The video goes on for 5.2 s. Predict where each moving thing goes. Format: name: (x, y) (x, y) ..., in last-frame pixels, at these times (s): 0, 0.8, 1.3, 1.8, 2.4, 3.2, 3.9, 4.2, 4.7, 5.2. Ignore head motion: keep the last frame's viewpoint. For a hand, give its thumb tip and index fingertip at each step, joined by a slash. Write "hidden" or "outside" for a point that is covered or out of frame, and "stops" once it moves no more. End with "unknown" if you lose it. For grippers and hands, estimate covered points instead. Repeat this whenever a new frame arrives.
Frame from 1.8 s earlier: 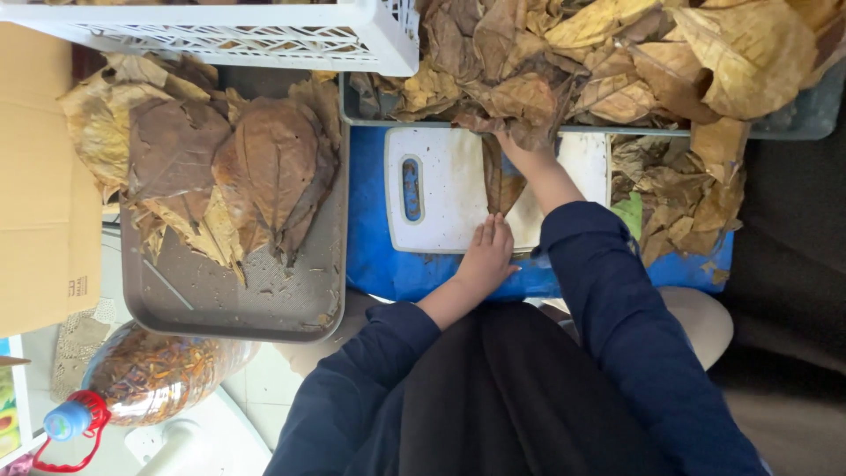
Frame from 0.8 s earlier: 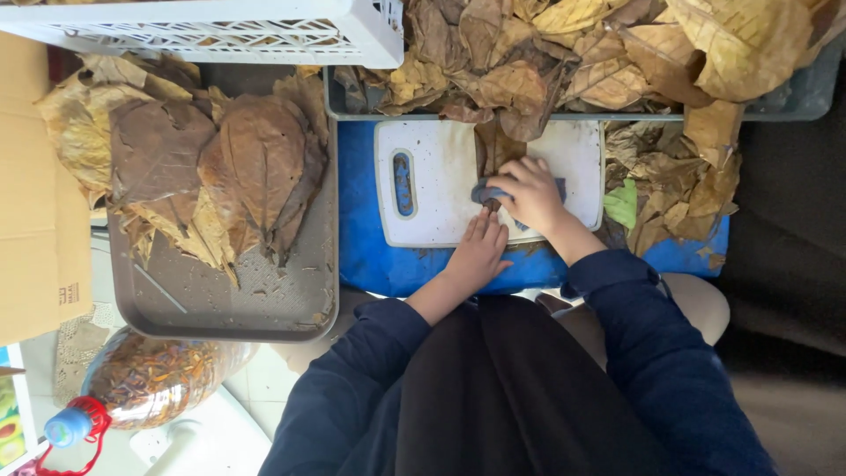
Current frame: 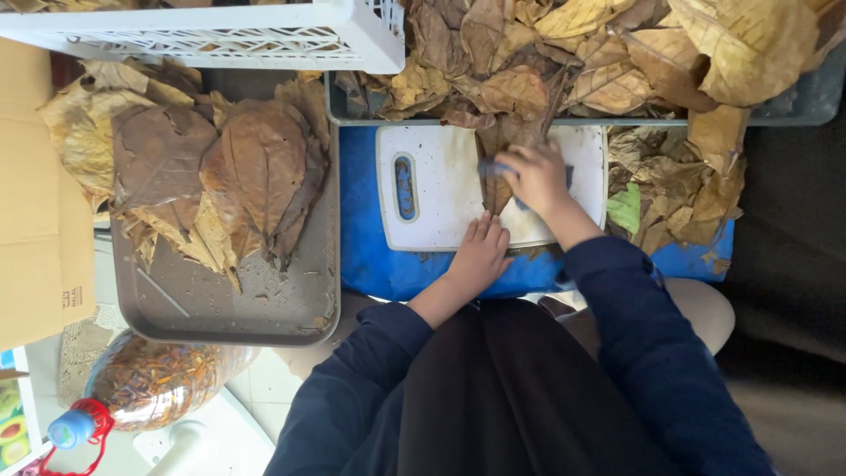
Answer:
blue-grey wiping cloth: (497, 169) (567, 214) (561, 204) (558, 204) (533, 205) (537, 207) (584, 201) (571, 197) (565, 168) (505, 152)
reddish-brown pointed leaf: (500, 161) (506, 171) (507, 162) (291, 183) (248, 167) stops
yellow-tan oval leaf: (753, 46) (753, 46) (753, 46) (753, 46) (753, 46) (634, 21) (503, 195) (498, 179) (494, 180) (491, 174)
left hand: (514, 257)/(504, 229) (489, 185)/(487, 187) (496, 176)/(478, 167) (279, 213)/(272, 209) (421, 158)/(413, 155) (605, 32)/(607, 26) (491, 246)/(484, 235) (491, 240)/(484, 212) (502, 267)/(502, 232) (502, 266)/(502, 233)
right hand: (502, 178)/(494, 167) (566, 216)/(571, 204) (561, 206)/(565, 196) (557, 206)/(562, 196) (537, 207)/(541, 200) (539, 210)/(543, 200) (582, 202)/(590, 194) (566, 201)/(573, 190) (513, 139)/(518, 138) (506, 153)/(505, 143)

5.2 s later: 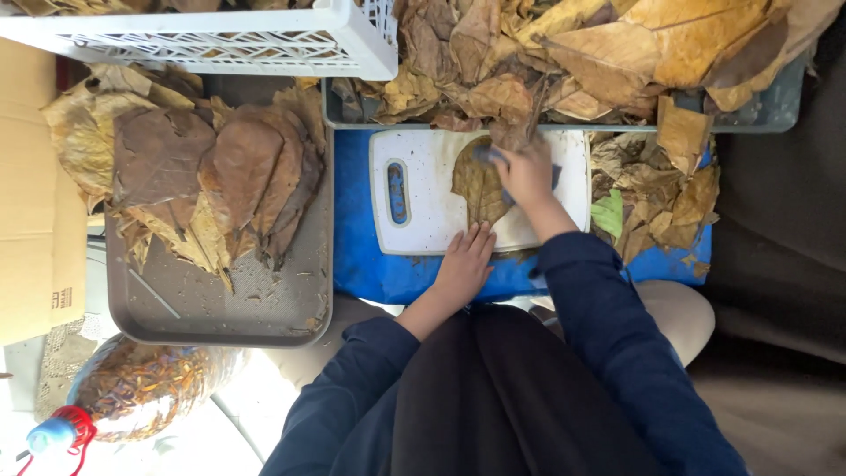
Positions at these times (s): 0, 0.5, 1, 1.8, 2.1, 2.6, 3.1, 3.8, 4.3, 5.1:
blue-grey wiping cloth: (494, 157) (480, 198) (479, 205) (537, 175) (545, 168) (612, 168) (577, 173) (564, 180) (515, 181) (495, 154)
yellow-tan oval leaf: (481, 178) (481, 173) (482, 170) (490, 172) (478, 171) (559, 178) (541, 172) (506, 179) (497, 188) (487, 181)
left hand: (493, 267)/(493, 234) (491, 267)/(493, 234) (489, 264)/(493, 232) (486, 215)/(483, 213) (452, 204)/(450, 206) (498, 245)/(496, 233) (509, 220)/(509, 187) (477, 234)/(479, 210) (504, 270)/(490, 237) (515, 270)/(492, 228)
right hand: (496, 159)/(495, 149) (492, 197)/(482, 184) (493, 200)/(481, 190) (533, 186)/(547, 180) (537, 181)/(556, 169) (625, 165)/(612, 159) (580, 178)/(589, 165) (567, 184)/(573, 171) (508, 149)/(522, 152) (495, 150)/(503, 143)

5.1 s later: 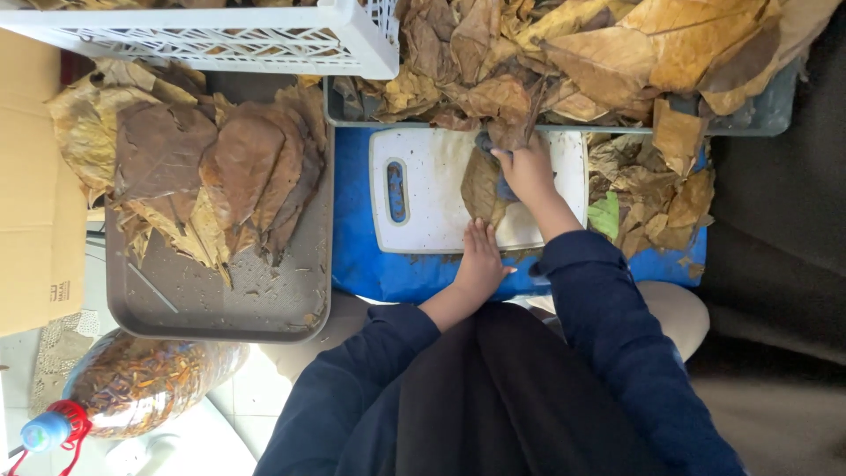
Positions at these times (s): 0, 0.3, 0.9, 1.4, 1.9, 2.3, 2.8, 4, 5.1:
blue-grey wiping cloth: (494, 156) (486, 203) (485, 202) (552, 164) (555, 176) (555, 176) (548, 174) (563, 183) (487, 200)
yellow-tan oval leaf: (486, 182) (495, 173) (495, 172) (496, 180) (368, 191) (257, 149) (258, 167) stops
small brown teardrop leaf: (604, 65) (604, 65) (604, 65) (604, 65) (604, 65) (604, 65) (604, 65) (489, 209) (486, 183)
left hand: (513, 271)/(491, 229) (514, 271)/(492, 229) (512, 263)/(492, 227) (481, 198)/(458, 186) (330, 188)/(325, 181) (254, 156)/(215, 135) (369, 123)/(359, 111) (465, 235)/(459, 232) (492, 260)/(494, 247)
right hand: (494, 152)/(502, 145) (495, 205)/(489, 193) (497, 202)/(491, 189) (551, 156)/(563, 148) (555, 176)/(567, 170) (554, 175)/(566, 168) (549, 178)/(559, 169) (563, 181)/(570, 173) (500, 197)/(492, 185)

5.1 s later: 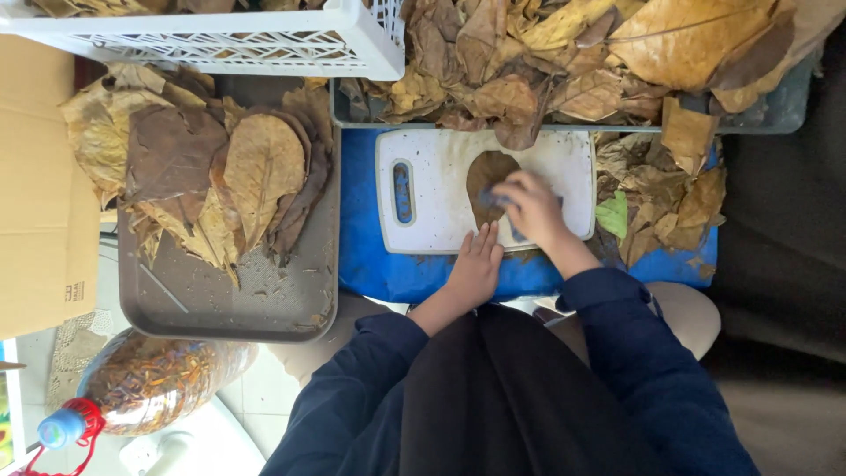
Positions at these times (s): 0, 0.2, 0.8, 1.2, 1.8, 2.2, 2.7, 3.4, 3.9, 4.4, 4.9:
blue-grey wiping cloth: (492, 200) (478, 190) (481, 196) (502, 172) (532, 167) (551, 191) (552, 190) (519, 176) (494, 154) (492, 198) (560, 170)
left hand: (496, 261)/(498, 247) (497, 259)/(498, 248) (497, 258)/(497, 247) (495, 258)/(494, 249) (496, 239)/(496, 235) (503, 212)/(504, 212) (483, 216)/(471, 200) (486, 255)/(488, 240) (481, 257)/(485, 243) (481, 257)/(485, 241) (485, 183)/(473, 172)
right hand: (504, 197)/(496, 185) (495, 193)/(481, 181) (495, 195)/(482, 184) (498, 173)/(502, 174) (527, 150)/(535, 137) (551, 191)/(559, 181) (552, 191)/(561, 182) (513, 152)/(524, 151) (499, 157)/(500, 146) (506, 202)/(498, 188) (555, 171)/(566, 161)

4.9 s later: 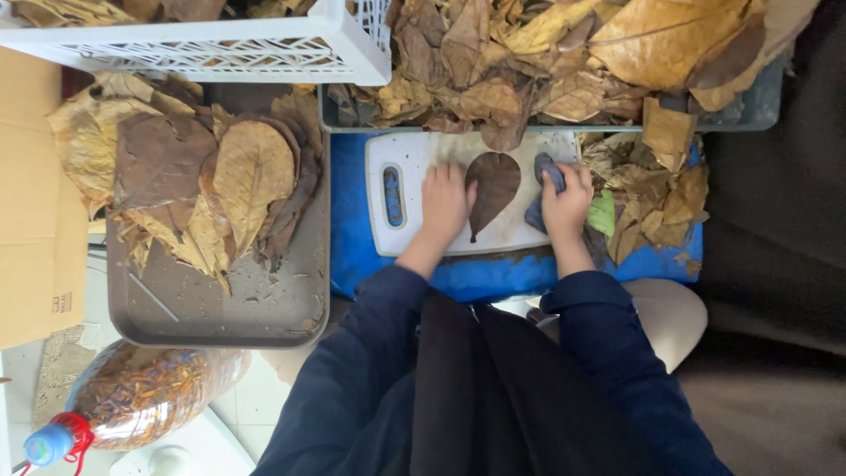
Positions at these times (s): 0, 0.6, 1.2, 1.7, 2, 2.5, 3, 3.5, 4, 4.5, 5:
blue-grey wiping cloth: (547, 173) (534, 191) (534, 187) (534, 188) (534, 188) (547, 193) (519, 206) (518, 166) (490, 170) (463, 198) (477, 212)
small brown teardrop leaf: (492, 188) (402, 199) (253, 159) (254, 171) stops
large orange-brown leaf: (666, 41) (666, 41) (666, 41) (666, 41) (661, 36) (448, 225) (481, 193) stops
left hand: (474, 187)/(463, 177) (388, 198)/(367, 178) (299, 147)/(285, 133) (615, 15)/outside (616, 35)/(613, 42) (417, 230)/(416, 227) (479, 266)/(479, 246) (476, 269)/(478, 258) stops
right hand: (543, 175)/(553, 165) (534, 193)/(541, 185) (533, 192)/(542, 183) (540, 193)/(542, 182) (539, 195)/(543, 183) (547, 192)/(554, 184) (521, 210)/(523, 198) (514, 155)/(519, 143) (483, 160)/(481, 148) (473, 196)/(461, 187) (485, 208)/(475, 197)

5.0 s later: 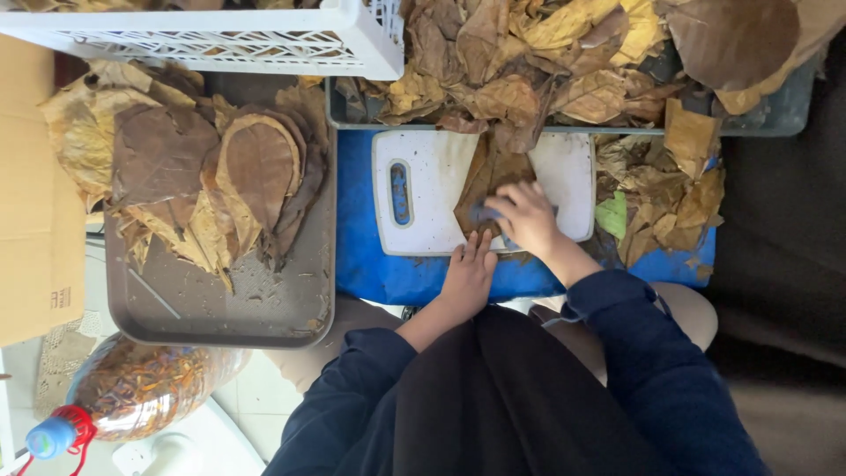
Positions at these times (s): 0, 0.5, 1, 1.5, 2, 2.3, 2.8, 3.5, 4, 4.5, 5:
blue-grey wiping cloth: (489, 213) (524, 175) (501, 169) (617, 209) (637, 204) (591, 204) (566, 168) (547, 160) (474, 172) (493, 226) (492, 188)
large orange-brown leaf: (493, 185) (491, 190) (490, 189) (528, 188) (537, 199) (499, 184) (494, 184) (492, 187) (491, 192) (494, 178) (489, 188)
left hand: (487, 270)/(487, 260) (488, 273)/(486, 266) (495, 250)/(494, 245) (531, 254)/(517, 229) (498, 225)/(496, 225) (504, 252)/(485, 232) (512, 290)/(506, 258) (503, 284)/(506, 259) stops
right hand: (498, 209)/(488, 197) (525, 163)/(523, 154) (500, 154)/(497, 140) (614, 202)/(620, 195) (637, 201)/(640, 199) (588, 203)/(595, 195) (514, 153)/(522, 154) (491, 141)/(495, 138) (486, 175)/(478, 162) (503, 219)/(496, 208) (501, 185)/(501, 175)

